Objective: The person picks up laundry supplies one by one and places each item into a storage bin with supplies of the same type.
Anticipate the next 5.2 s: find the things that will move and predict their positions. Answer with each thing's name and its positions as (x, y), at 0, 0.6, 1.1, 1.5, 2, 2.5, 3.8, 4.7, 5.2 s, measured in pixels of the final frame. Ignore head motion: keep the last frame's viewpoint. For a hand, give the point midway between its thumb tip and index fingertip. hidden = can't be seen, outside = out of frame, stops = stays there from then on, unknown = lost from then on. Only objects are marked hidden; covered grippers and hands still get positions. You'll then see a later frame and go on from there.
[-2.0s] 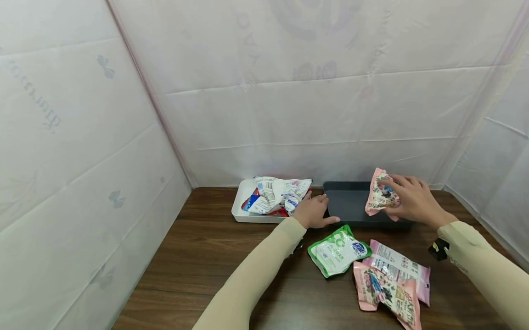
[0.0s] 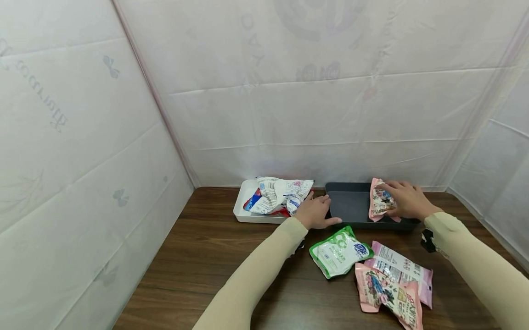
right hand: (376, 201) (376, 204) (376, 206) (378, 206) (378, 209) (379, 210) (370, 205) (356, 221) (349, 230)

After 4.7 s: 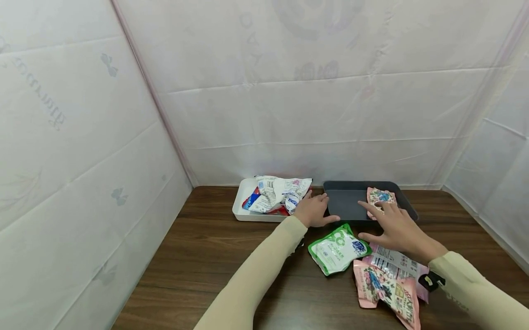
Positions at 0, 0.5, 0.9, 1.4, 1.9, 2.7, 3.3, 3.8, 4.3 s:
right hand: (354, 219) (347, 227) (341, 233) (333, 241) (325, 247) (321, 251) (320, 253) stops

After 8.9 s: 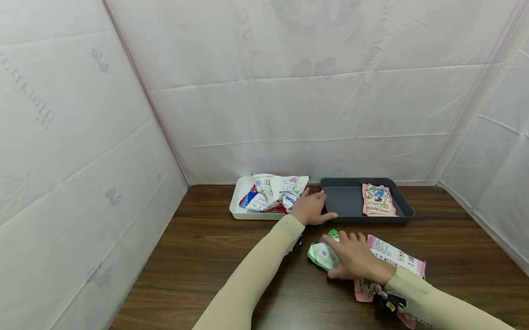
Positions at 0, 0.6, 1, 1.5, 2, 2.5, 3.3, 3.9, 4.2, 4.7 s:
green and white detergent pouch: (331, 252) (332, 253) (332, 254) (333, 253) (335, 251) (338, 248) (347, 233) (351, 220) (352, 218) (353, 215)
right hand: (318, 257) (319, 259) (320, 258) (321, 259) (323, 257) (326, 252) (335, 239) (341, 225) (342, 222) (344, 218)

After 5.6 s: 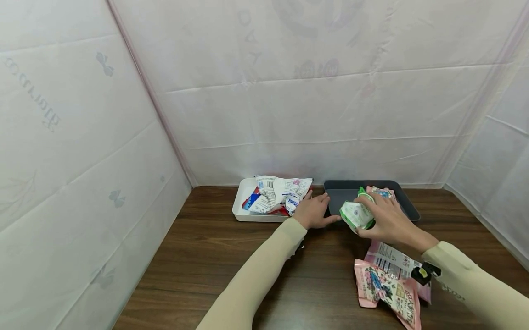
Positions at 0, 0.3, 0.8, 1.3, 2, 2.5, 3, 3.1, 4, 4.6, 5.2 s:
green and white detergent pouch: (360, 213) (361, 210) (362, 206) stops
right hand: (350, 215) (351, 213) (352, 210) (352, 204) (353, 200) (353, 200) (353, 201) (352, 202) (353, 205) stops

